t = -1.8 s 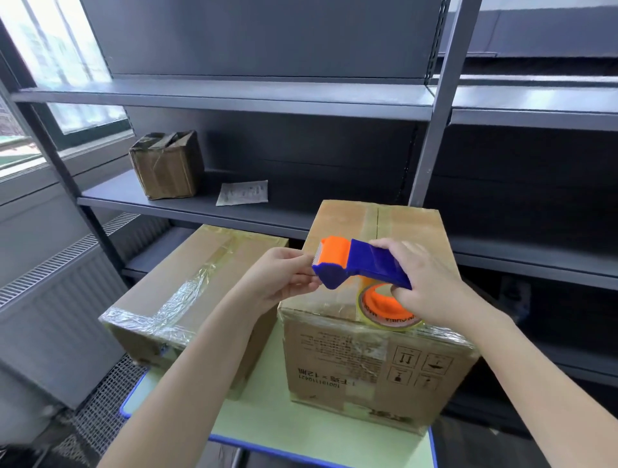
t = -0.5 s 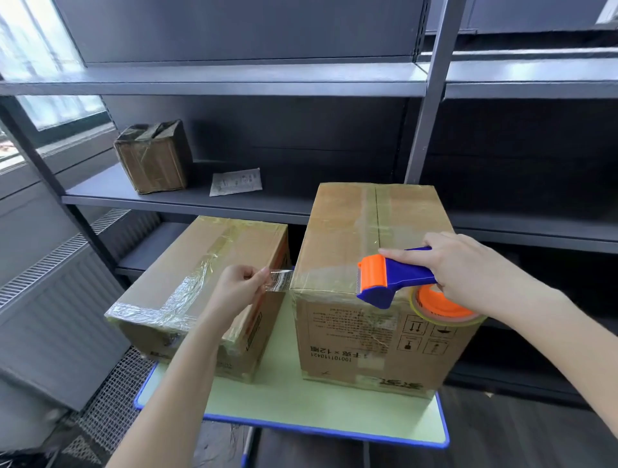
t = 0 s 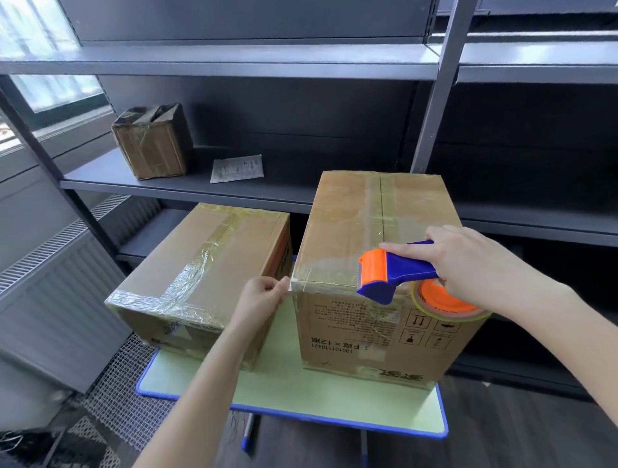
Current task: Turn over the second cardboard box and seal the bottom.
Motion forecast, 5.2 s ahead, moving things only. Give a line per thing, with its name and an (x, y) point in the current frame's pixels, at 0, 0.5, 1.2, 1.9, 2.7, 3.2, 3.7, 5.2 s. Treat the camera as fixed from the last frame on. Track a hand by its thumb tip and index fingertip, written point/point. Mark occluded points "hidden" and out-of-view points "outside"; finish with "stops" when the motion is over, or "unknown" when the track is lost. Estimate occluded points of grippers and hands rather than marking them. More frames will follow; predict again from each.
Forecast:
orange and blue tape dispenser: (417, 279) (421, 279) (390, 273) (475, 281) (532, 293) (531, 302) (573, 311) (482, 218)
left hand: (285, 278)/(281, 301) (280, 286)/(286, 277) (317, 292)/(312, 268) (392, 312)/(377, 269) (394, 307)/(382, 273) (456, 309)/(459, 283) (459, 315)/(460, 284) (483, 308)/(474, 297)
right hand: (423, 251)/(376, 222) (426, 251)/(374, 227) (396, 241)/(348, 218) (472, 261)/(431, 228) (534, 272)/(510, 240) (541, 279)/(511, 245) (583, 291)/(563, 261) (485, 234)/(514, 180)

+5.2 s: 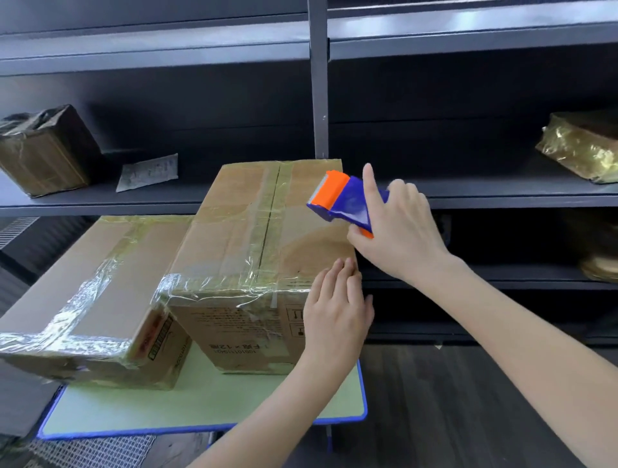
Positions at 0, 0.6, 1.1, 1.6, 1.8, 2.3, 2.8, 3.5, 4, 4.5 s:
orange and blue tape dispenser: (354, 203) (263, 232) (280, 233) stops
left hand: (362, 295)/(353, 285) (136, 297)/(140, 301) (155, 295)/(162, 317) (162, 300)/(154, 314) (160, 303)/(136, 323) (193, 301)/(191, 273) (248, 301)/(243, 271) (317, 294)/(316, 273) (341, 296)/(345, 273) (354, 317)/(347, 276)
right hand: (347, 221)/(368, 161) (251, 245)/(250, 205) (160, 285)/(147, 265) (163, 303)/(150, 269) (164, 300)/(151, 269) (213, 299)/(195, 262) (258, 298)/(234, 257) (335, 281)/(314, 269) (357, 296)/(339, 255) (344, 299)/(335, 268)

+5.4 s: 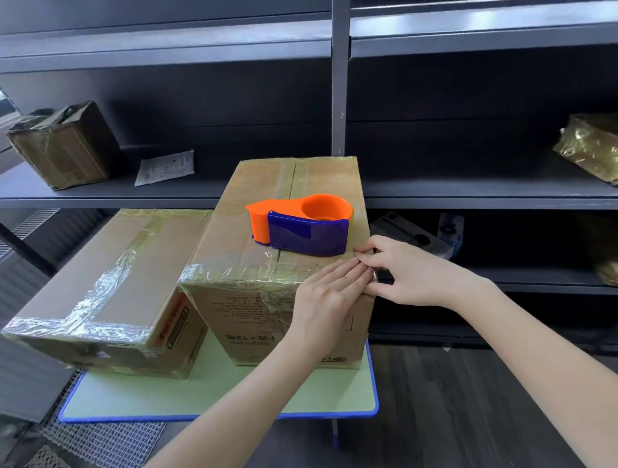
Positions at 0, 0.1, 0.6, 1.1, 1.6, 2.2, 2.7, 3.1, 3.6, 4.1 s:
tall printed cardboard box: (284, 261) (284, 261) (287, 266) (298, 268) (301, 276) (295, 300) (305, 295) stops
left hand: (362, 297)/(365, 274) (362, 297)/(368, 273) (231, 261)/(236, 252) (230, 315)/(239, 295) (216, 270)/(225, 251) (218, 241)/(214, 221) (210, 277)/(192, 276) (211, 252)/(211, 236) (221, 270)/(205, 256) (231, 252)/(229, 231)
right hand: (357, 284)/(347, 250) (357, 284)/(347, 249) (296, 288)/(291, 267) (246, 322)/(255, 287) (192, 332)/(215, 272) (291, 359)/(272, 300) (351, 307)/(309, 264) (241, 338)/(266, 270) (309, 291)/(306, 271) (212, 375)/(235, 286)

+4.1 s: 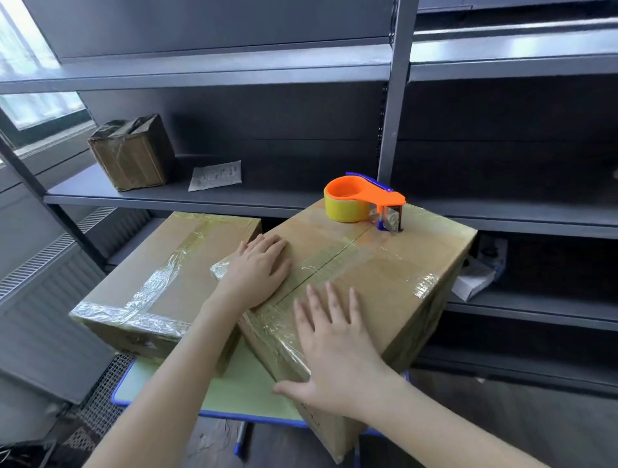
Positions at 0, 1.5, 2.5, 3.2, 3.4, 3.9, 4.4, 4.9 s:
orange and blue tape dispenser: (362, 201) (353, 171) (342, 226) (263, 324) (319, 322) (352, 291) (345, 289) (343, 291)
tall printed cardboard box: (352, 305) (339, 290) stops
left hand: (287, 258)/(284, 238) (330, 174)/(326, 185) (297, 211)/(297, 233) (226, 291)/(205, 306) (174, 281)/(151, 295) (217, 274)/(211, 289) (225, 288)/(219, 304) (247, 293)/(242, 321)
right hand: (274, 372)/(295, 290) (388, 245)/(379, 232) (353, 247)/(337, 179) (292, 308)/(229, 277) (343, 298)/(271, 272) (362, 260)/(297, 239) (349, 265)/(293, 239) (347, 266)/(289, 244)

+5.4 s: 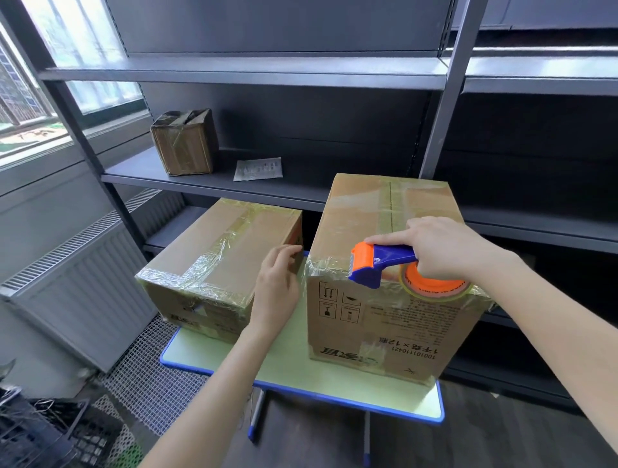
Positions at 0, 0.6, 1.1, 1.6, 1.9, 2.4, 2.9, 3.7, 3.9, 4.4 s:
orange and blue tape dispenser: (406, 267) (378, 259) (398, 260) (466, 268) (461, 270) (531, 280) (528, 284) (534, 296) (534, 310) (463, 217)
left hand: (289, 270)/(300, 251) (325, 278)/(325, 255) (332, 278)/(329, 255) (350, 289)/(343, 255) (421, 280)/(400, 261) (395, 286)/(388, 260) (457, 300)/(449, 270) (457, 295)/(457, 265) (462, 290)/(457, 274) (465, 307)/(454, 289)
right hand: (406, 246)/(358, 223) (373, 239)/(333, 218) (406, 241)/(355, 230) (471, 252)/(415, 238) (464, 252)/(412, 236) (532, 261)/(489, 241) (527, 268)/(485, 241) (542, 269)/(480, 264) (523, 287)/(482, 281) (457, 228)/(462, 182)

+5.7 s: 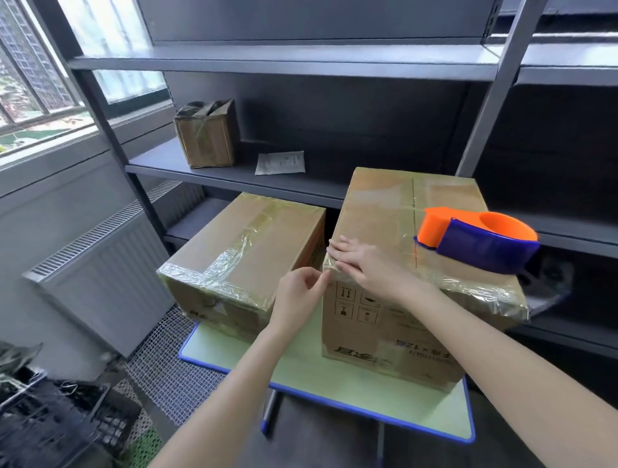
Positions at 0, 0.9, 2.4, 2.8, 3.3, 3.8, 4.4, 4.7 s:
left hand: (330, 269)/(328, 288) (344, 272)/(348, 253) (493, 308)/(503, 281) (502, 314)/(514, 290) (515, 314)/(515, 288) (512, 304)/(521, 289) (510, 317)/(518, 292) (498, 307)/(514, 291)
right hand: (335, 261)/(325, 244) (382, 286)/(371, 244) (517, 281)/(489, 269) (519, 305)/(506, 284) (512, 300)/(521, 292) (516, 297)/(519, 296) (517, 306)/(514, 292) (516, 307)/(513, 293)

